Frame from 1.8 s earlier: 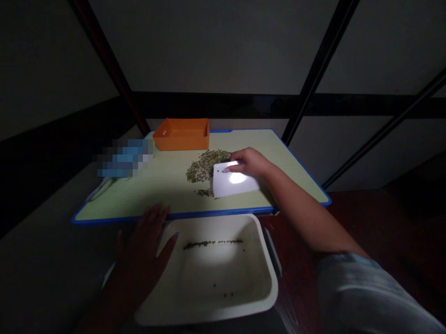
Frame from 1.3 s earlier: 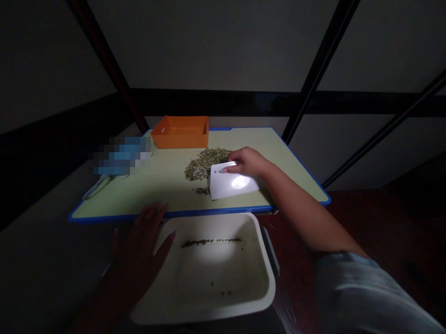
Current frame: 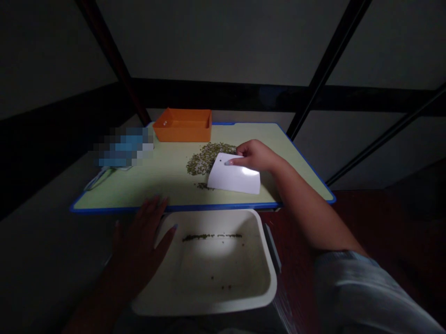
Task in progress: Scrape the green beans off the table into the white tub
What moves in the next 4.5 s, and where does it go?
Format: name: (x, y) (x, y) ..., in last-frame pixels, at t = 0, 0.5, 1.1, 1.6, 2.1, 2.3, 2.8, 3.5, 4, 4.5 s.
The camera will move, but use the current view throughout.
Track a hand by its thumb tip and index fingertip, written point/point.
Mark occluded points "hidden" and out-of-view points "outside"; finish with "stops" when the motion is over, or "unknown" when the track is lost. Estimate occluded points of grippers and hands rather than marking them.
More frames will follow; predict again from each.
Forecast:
right hand: (227, 164)/(245, 162) (232, 164)/(246, 163) (231, 168)/(246, 165) (227, 174)/(244, 168) (226, 172)/(245, 165) (231, 165)/(247, 163) (231, 166)/(246, 164) stops

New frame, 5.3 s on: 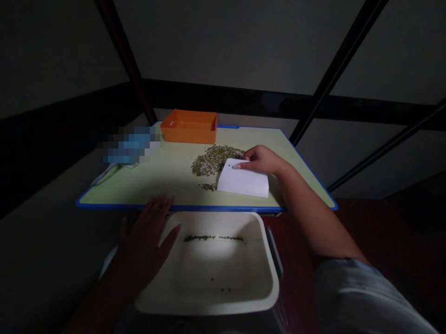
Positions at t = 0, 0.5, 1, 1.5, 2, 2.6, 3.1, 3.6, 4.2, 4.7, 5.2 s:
white plastic scraper: (244, 178) (246, 177) (246, 175) (245, 177) (251, 175) (247, 170) (249, 175) (246, 179) (245, 183) (243, 188) (242, 177)
right hand: (235, 168)/(250, 168) (238, 166)/(252, 167) (239, 162)/(253, 164) (237, 164)/(251, 166) (243, 162)/(256, 165) (239, 158)/(255, 162) (241, 163)/(255, 165) (237, 170)/(252, 168) (234, 173)/(252, 169) (232, 179)/(250, 173) (234, 167)/(252, 166)

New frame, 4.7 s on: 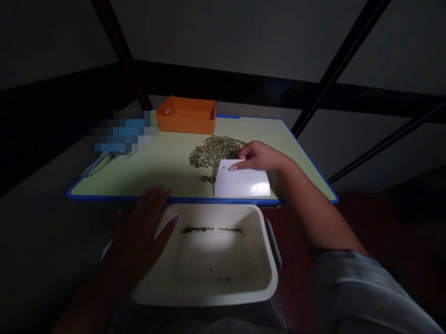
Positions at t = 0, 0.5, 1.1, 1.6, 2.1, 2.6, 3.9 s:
white plastic scraper: (242, 180) (241, 169) stops
right hand: (231, 170)/(249, 165) (233, 158)/(252, 157) stops

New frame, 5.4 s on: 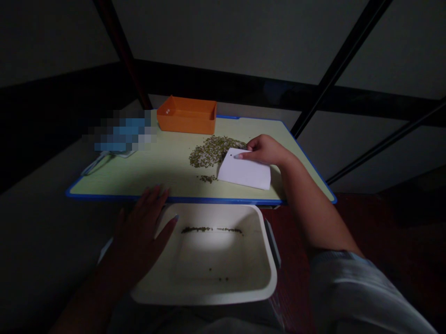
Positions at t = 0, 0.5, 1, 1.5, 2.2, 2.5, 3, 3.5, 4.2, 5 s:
white plastic scraper: (245, 169) (242, 170) (241, 171) (242, 174) (240, 180) (239, 171) (243, 168) (243, 167) (242, 168) (239, 171)
right hand: (236, 158)/(252, 158) (234, 160)/(250, 159) (232, 162)/(249, 159) (232, 165)/(249, 161) (228, 171)/(248, 166) (232, 160)/(251, 159) (234, 157)/(253, 157) (235, 155)/(254, 156) (234, 156)/(252, 157) (231, 160)/(249, 160)

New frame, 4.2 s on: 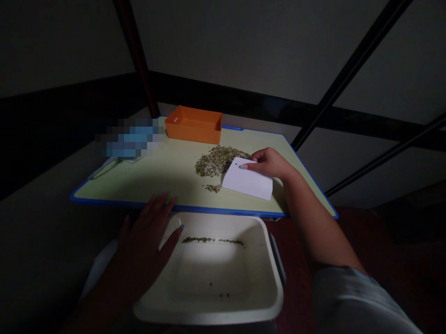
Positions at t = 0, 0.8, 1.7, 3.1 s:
white plastic scraper: (248, 179) (245, 182) (243, 183) (247, 170)
right hand: (241, 167)/(257, 169) (238, 170)/(254, 171) (236, 172)/(253, 172) (248, 153)/(263, 162)

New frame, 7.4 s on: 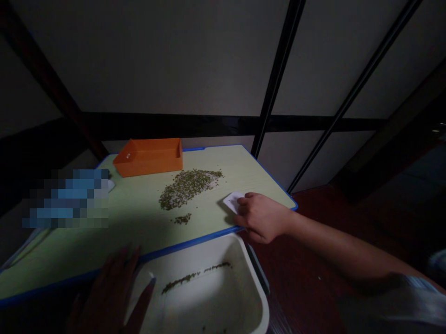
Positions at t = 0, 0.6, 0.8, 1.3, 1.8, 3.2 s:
white plastic scraper: (237, 204) (244, 206) (256, 194) (211, 185) (212, 189) (215, 196)
right hand: (245, 233)/(240, 225) (255, 231)/(254, 225) (263, 213)/(264, 207) (218, 180)/(211, 169) (214, 182)/(207, 176) (216, 189)/(208, 182)

